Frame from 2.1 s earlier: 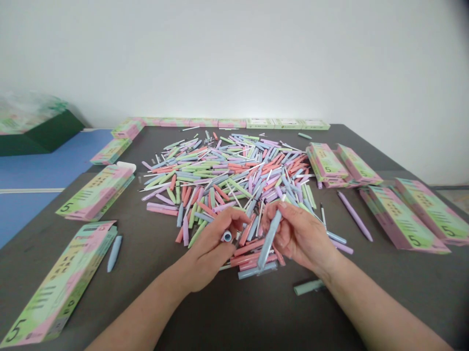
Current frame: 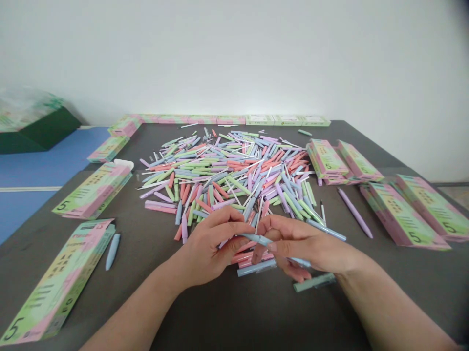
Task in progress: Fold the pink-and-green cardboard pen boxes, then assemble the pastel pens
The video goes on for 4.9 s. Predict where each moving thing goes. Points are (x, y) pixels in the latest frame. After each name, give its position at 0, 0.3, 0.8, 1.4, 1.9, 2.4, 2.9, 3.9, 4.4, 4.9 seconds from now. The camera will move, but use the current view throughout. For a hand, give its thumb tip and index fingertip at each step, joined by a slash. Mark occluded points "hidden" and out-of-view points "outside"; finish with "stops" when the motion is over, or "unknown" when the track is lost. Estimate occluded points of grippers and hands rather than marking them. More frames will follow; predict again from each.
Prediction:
long light blue pen barrel: (289, 255) (275, 234) (276, 232) (273, 232) (272, 228) (269, 224) (264, 220) stops
short light blue tapered pen section: (245, 236) (235, 234) (232, 234) (231, 231) (229, 228) (226, 226) (224, 214) stops
left hand: (244, 239)/(258, 234) (245, 237)/(253, 234) (244, 237)/(250, 235) (244, 235)/(249, 234) (244, 232)/(248, 233) (241, 231)/(244, 225) (234, 215)/(232, 217) (238, 217)/(235, 215) (237, 214)/(234, 221) (238, 218)/(234, 215)
right hand: (266, 249)/(260, 244) (263, 240)/(258, 234) (264, 236)/(262, 234) (263, 235)/(260, 235) (265, 234)/(263, 231) (265, 223)/(260, 227) (262, 219)/(259, 225) stops

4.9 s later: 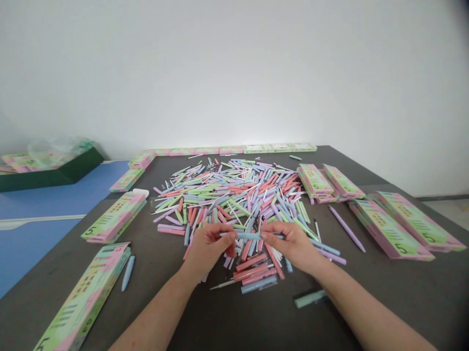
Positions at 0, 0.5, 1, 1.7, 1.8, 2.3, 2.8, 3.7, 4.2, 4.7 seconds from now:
long light blue pen barrel: (261, 237) (261, 238) (261, 238) (257, 244) (256, 245) (257, 249) (257, 243) (241, 258) (240, 261) (239, 263)
short light blue tapered pen section: (229, 235) (229, 236) (229, 233) (224, 238) (224, 239) (223, 239) (225, 232) (221, 220) (226, 222) (228, 223)
left hand: (240, 235)/(236, 233) (243, 243)/(235, 217) (238, 238)/(236, 234) (244, 244)/(242, 240) (244, 244)/(241, 241) (244, 244)/(241, 243) (241, 240)/(242, 237) (231, 224)/(230, 234) (235, 229)/(236, 238) (235, 232)/(238, 240)
right hand: (259, 234)/(260, 242) (259, 234)/(262, 245) (260, 231)/(266, 244) (256, 238)/(257, 253) (255, 239)/(258, 253) (253, 253)/(247, 254) (252, 246)/(251, 256) (252, 280)/(234, 259) (249, 289)/(235, 274) (250, 287)/(235, 280)

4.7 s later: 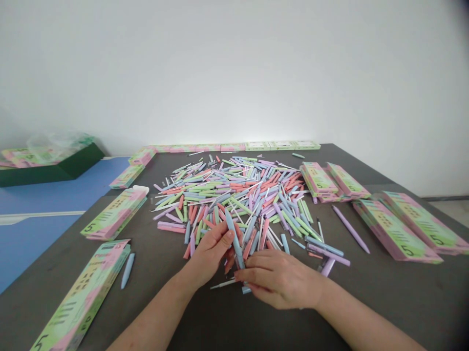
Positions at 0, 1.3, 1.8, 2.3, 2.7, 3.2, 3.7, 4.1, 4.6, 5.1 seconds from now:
long light blue pen barrel: (241, 263) (256, 242) (317, 205) (390, 209) (341, 215) (340, 219) (339, 223) stops
short light blue tapered pen section: (229, 222) (229, 224) (304, 189) (353, 212) (348, 242) (353, 245) (358, 248) stops
short light blue tapered pen section: (286, 246) (286, 246) (286, 246) (286, 246) (286, 246) (286, 246) (287, 250) (271, 246) (249, 240) (233, 227)
left hand: (237, 231)/(240, 239) (241, 233)/(241, 227) (235, 227)/(232, 221) (228, 228)/(230, 230) (225, 226)/(228, 228) (225, 228)/(228, 229) (228, 231)/(231, 232) (258, 251)/(258, 237) (261, 255)/(256, 254) (243, 239)/(243, 236)
right hand: (251, 288)/(236, 279) (254, 247)/(250, 249) (318, 212)/(316, 220) (378, 209)/(373, 211) (337, 210)/(341, 212) (328, 214)/(328, 214) (285, 244)/(290, 250) (272, 238)/(273, 250) (280, 235)/(276, 234) (304, 242)/(301, 243)

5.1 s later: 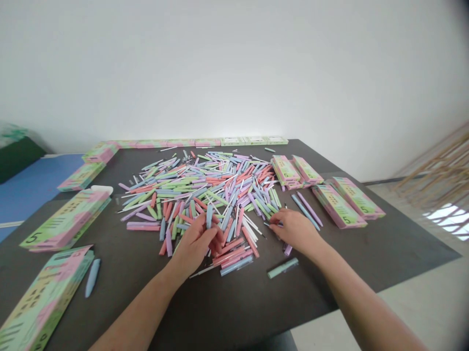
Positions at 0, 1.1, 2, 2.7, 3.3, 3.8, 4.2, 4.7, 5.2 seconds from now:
short light blue tapered pen section: (209, 218) (211, 234) (199, 224) (192, 226) (191, 228) (192, 229) (192, 228) (194, 230) (194, 231)
small light blue pen plunger: (269, 225) (231, 239) hidden (221, 227) (222, 228) (223, 230) (224, 229) stops
small metal pen spring: hidden hidden (274, 235) (236, 218) (231, 225) stops
left hand: (218, 228)/(219, 225) (233, 236)/(231, 238) (222, 225)/(221, 231) (220, 230)/(222, 231) (221, 230)/(224, 233) (221, 231)/(224, 235) (221, 231)/(223, 234) (224, 233)/(226, 236) (224, 234)/(226, 236)
right hand: (273, 225)/(272, 227) (239, 237)/(238, 240) (276, 233)/(276, 238) (239, 220)/(232, 218) (236, 229)/(231, 225) (233, 235)/(234, 226) (239, 224)/(233, 222) (237, 226)/(236, 225) (235, 229)/(237, 227)

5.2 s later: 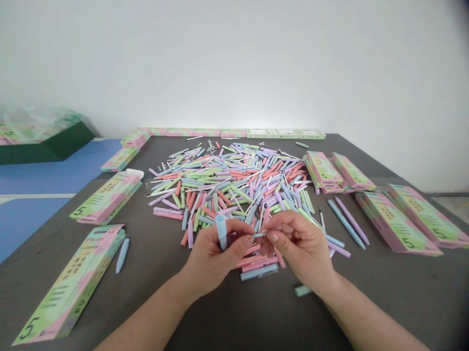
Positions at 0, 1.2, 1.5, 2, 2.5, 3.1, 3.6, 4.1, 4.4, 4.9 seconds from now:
short light blue tapered pen section: (222, 232) (219, 239) (214, 244) (219, 256) (229, 245) (221, 236) (221, 228) (243, 223) (240, 225) (240, 226)
small light blue pen plunger: (257, 235) (253, 235) (251, 235) (254, 237) (250, 234) (251, 229) (253, 229) (272, 221) (271, 224) (256, 226)
left hand: (253, 238)/(253, 239) (243, 235)/(249, 234) (244, 238)/(248, 234) (246, 239)/(250, 237) (247, 239)/(245, 235) (242, 235)/(250, 227) (248, 233)/(247, 233) (232, 221)/(245, 223) (233, 218)/(242, 229) (231, 219)/(239, 229)
right hand: (267, 236)/(270, 232) (263, 240)/(262, 235) (265, 241)/(262, 234) (260, 245)/(257, 236) (262, 237)/(260, 232) (262, 227)/(259, 227) (259, 231)/(254, 228) (274, 216)/(277, 220) (273, 215)/(269, 223) (265, 231)/(254, 231)

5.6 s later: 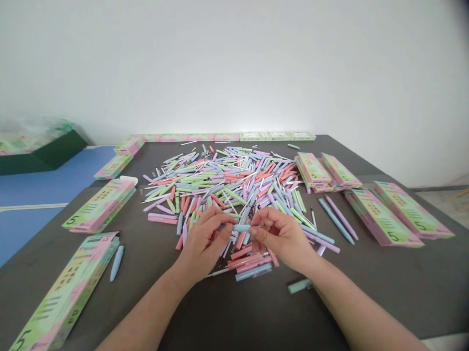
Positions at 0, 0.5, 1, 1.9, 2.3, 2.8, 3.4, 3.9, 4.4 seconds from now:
short light blue tapered pen section: (239, 227) (237, 226) (220, 219) (220, 211) (224, 211) (225, 212) (219, 214) (222, 218) (220, 220)
thin white ink refill: hidden hidden hidden (271, 217) (247, 226) (243, 234) (257, 208) (251, 212) (241, 225)
long light blue pen barrel: hidden hidden hidden (244, 218) (244, 218) (240, 218) (232, 232) (228, 225) (226, 228)
left hand: (231, 226)/(238, 226) (228, 224)/(235, 225) (226, 222)/(227, 220) (224, 216)/(227, 220) (231, 219)/(232, 220) (233, 219)/(231, 224) (234, 222)/(230, 220) (237, 225)/(239, 223) (232, 225)/(236, 220)
right hand: (248, 229)/(253, 228) (252, 224)/(252, 224) (297, 189)/(298, 201) (280, 222)/(279, 227) (263, 238)/(255, 233) (250, 238)/(240, 235) (248, 216)/(248, 216) (246, 215)/(238, 221) (243, 240)/(237, 241)

